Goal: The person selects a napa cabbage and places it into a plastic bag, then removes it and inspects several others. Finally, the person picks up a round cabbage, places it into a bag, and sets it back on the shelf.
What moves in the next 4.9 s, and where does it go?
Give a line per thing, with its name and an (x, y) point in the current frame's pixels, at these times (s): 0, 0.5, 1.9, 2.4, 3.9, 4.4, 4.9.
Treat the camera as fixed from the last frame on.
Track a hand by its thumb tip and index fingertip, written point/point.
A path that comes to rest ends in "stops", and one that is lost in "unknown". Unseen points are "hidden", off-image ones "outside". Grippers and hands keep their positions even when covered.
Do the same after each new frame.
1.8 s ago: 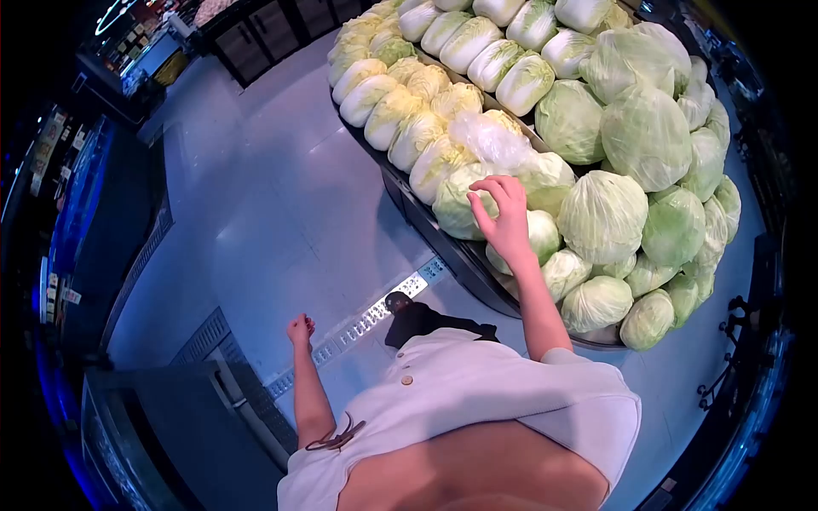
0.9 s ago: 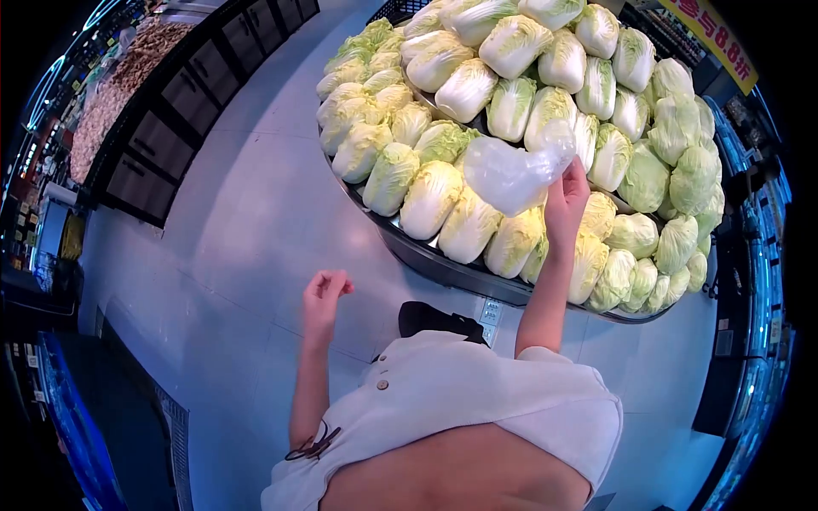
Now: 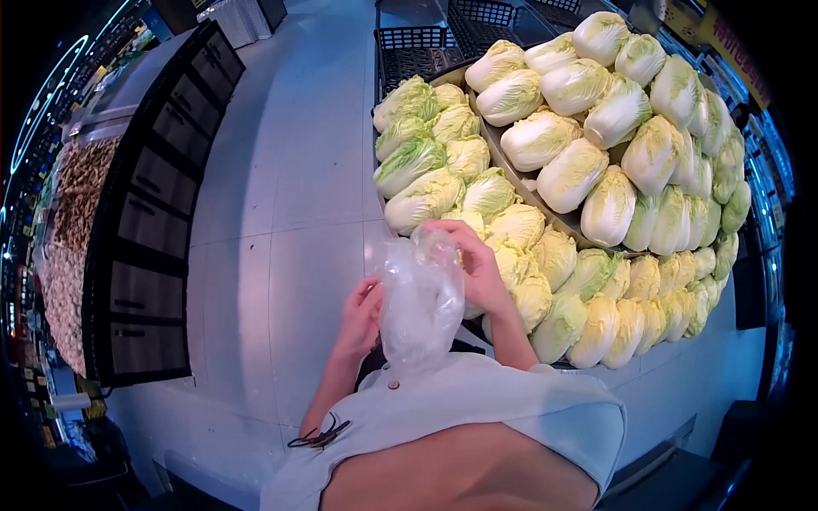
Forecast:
clear plastic bag: (419, 300) (347, 151) (318, 62) (300, 47) (375, 94) (349, 80) (335, 79)
left hand: (378, 283)/(386, 277) (275, 144)/(291, 140) (334, 89)/(348, 72) (293, 90)/(289, 88) (358, 89)/(382, 91) (340, 75)/(351, 74) (326, 74)/(343, 70)
right hand: (436, 261)/(431, 246) (452, 133)/(449, 126) (288, 117)/(284, 116) (268, 83)/(265, 69) (346, 167)/(382, 142) (336, 148)/(360, 121) (317, 146)/(342, 119)

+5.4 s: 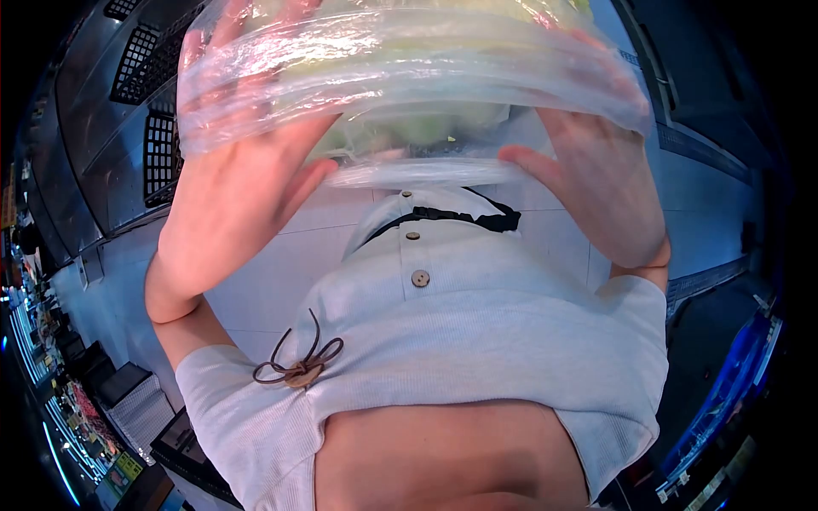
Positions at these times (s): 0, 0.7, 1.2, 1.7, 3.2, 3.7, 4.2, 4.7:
clear plastic bag: (415, 89) (401, 64) (396, 48) (402, 53) (412, 43) (408, 31) outside outside
left hand: (312, 163)/(333, 103) (317, 124)/(305, 76) (330, 92)/(298, 74) (329, 100)/(332, 51) (341, 95)/(356, 43) (356, 30)/outside outside (516, 26)/(521, 14)
right hand: (516, 152)/(508, 69) (474, 97)/(503, 47) (469, 82)/(476, 24) (478, 96)/(476, 20) (431, 60)/(415, 50) (445, 65)/(437, 55) outside/(534, 1) outside

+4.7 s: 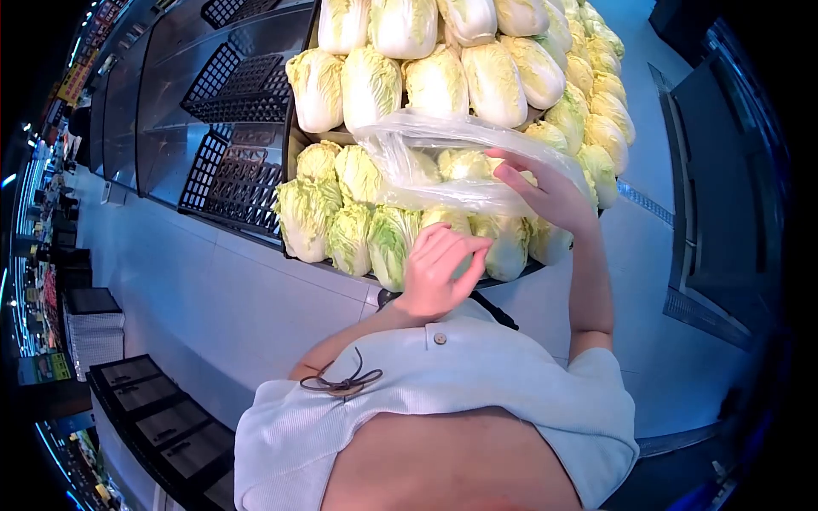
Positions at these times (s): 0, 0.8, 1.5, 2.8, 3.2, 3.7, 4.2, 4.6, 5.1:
large frilly napa cabbage: (307, 217) (307, 217) (307, 217) (307, 217) (308, 215) (307, 214) (307, 214) (289, 223) (276, 232)
left hand: (474, 246)/(480, 239) (332, 317)/(337, 308) (322, 283)/(309, 266) (316, 250)/(275, 246) (326, 251)/(280, 238) (325, 250)/(287, 237) (326, 249)/(286, 236) (314, 252)/(279, 242) (237, 276)/(285, 239)
right hand: (501, 170)/(493, 158) (348, 229)/(344, 218) (363, 221)/(364, 217) (304, 227)/(335, 192) (307, 223)/(328, 191) (305, 224)/(323, 191) (305, 223)/(319, 189) (276, 231)/(281, 192) (288, 188)/(284, 165)

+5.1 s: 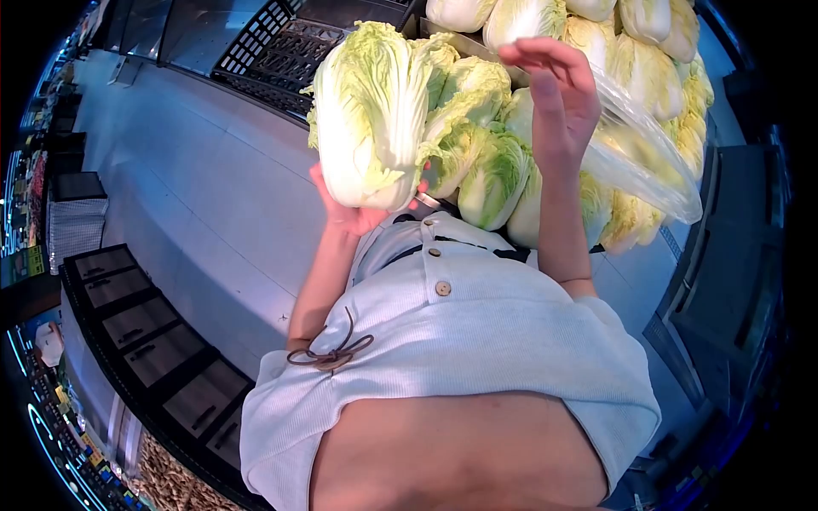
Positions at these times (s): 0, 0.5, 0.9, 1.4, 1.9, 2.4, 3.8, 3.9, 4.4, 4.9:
large frilly napa cabbage: (373, 118) (418, 128) (441, 132) (438, 146) (436, 155) (422, 155) (300, 157) (287, 162) (269, 159) (267, 156)
napa cabbage leaf: hidden hidden hidden hidden hidden hidden (462, 145) (452, 135) (401, 105) (394, 109)
left hand: (308, 158)/(393, 129) (350, 144)/(448, 150) (366, 143)/(421, 144) (411, 134)/(426, 124) (393, 133)/(442, 129) (382, 136)/(433, 127) (254, 173)/(284, 134) (243, 184)/(271, 144) (229, 179)/(252, 144) (230, 173)/(253, 142)
right hand: (536, 70)/(526, 41) (483, 131)/(433, 129) (479, 115)/(455, 99) (471, 114)/(445, 100) (471, 127)/(468, 113) (457, 153)/(496, 118) (491, 131)/(457, 124) (458, 130)/(448, 124) (401, 103)/(411, 95) (399, 102)/(422, 87)

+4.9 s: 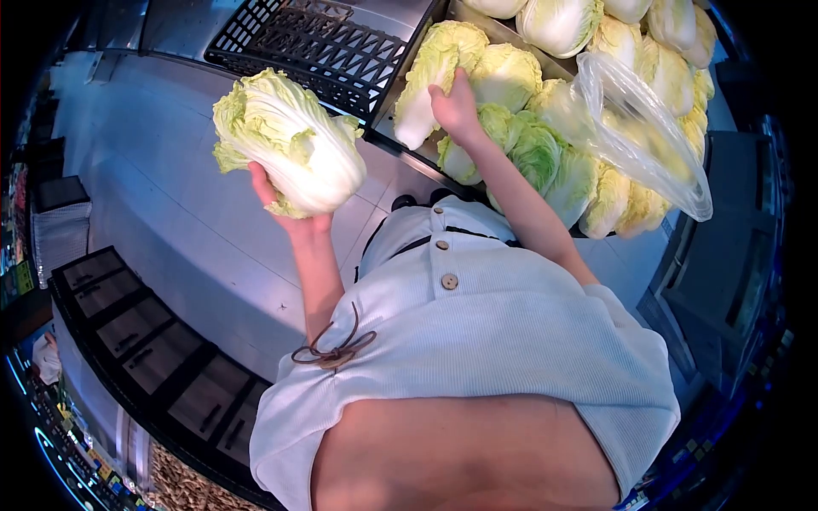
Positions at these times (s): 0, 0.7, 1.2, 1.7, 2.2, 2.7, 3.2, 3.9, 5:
clear plastic bag: (635, 134) (635, 134) (635, 134) (635, 134) (635, 134) (635, 134) (635, 134) (635, 134) (665, 138)
large frilly napa cabbage: (289, 143) (302, 138) (302, 144) (375, 154) (415, 162) (485, 155) (472, 160) (511, 160) (560, 140)
left hand: (249, 164)/(270, 127) (261, 159)/(282, 126) (267, 168)/(284, 131) (321, 164)/(363, 128) (400, 168)/(417, 150) (461, 143)/(488, 147) (521, 148)/(536, 129) (586, 207)/(542, 133) (684, 233)/(684, 154)
right hand: (429, 85)/(451, 70) (421, 110)/(438, 76) (394, 126)/(397, 100) (502, 81)/(424, 71) (463, 152)/(454, 115) (594, 148)/(561, 132) (604, 152)/(579, 109) (624, 170)/(577, 139) (690, 180)/(709, 165)

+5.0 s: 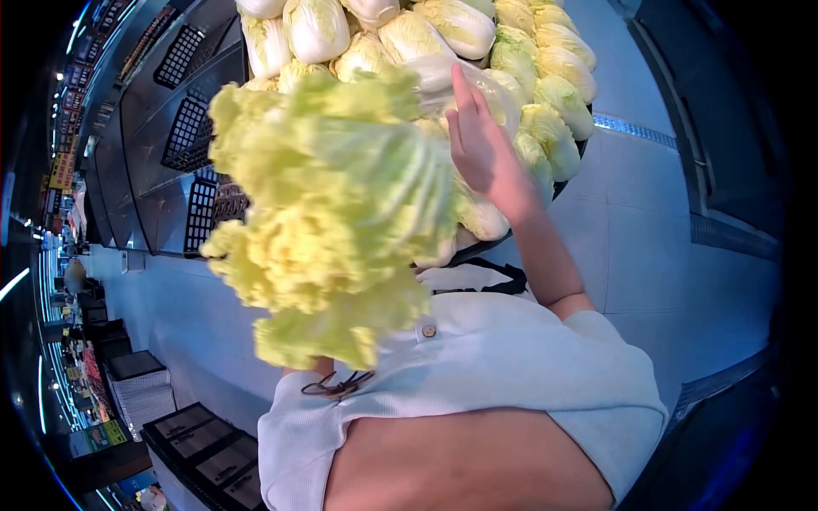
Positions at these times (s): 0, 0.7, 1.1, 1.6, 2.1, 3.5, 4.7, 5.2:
clear plastic bag: (458, 92) (430, 120) (415, 137) (396, 138) (391, 127) (379, 144) stops
large frilly napa cabbage: (330, 211) (430, 154) (420, 150) (408, 132) (405, 142) (363, 166) stops
small pale green napa cabbage: (328, 237) (328, 237) (328, 237) (328, 237) (328, 237) (328, 237) (286, 240) (290, 242)
left hand: (344, 219)/(331, 145) (413, 179)/(421, 117) (419, 163)/(400, 112) (399, 155)/(372, 108) (324, 196)/(287, 171) (332, 272)/(299, 243) (254, 247)/(287, 223) (271, 244)/(290, 230)
right hand: (444, 117)/(461, 71) (501, 148)/(527, 77) (483, 137)/(479, 56) (461, 73)/(462, 62) (470, 29)/(456, 14) (336, 285)/(348, 250) (294, 235)/(310, 227) (279, 251)/(306, 202)

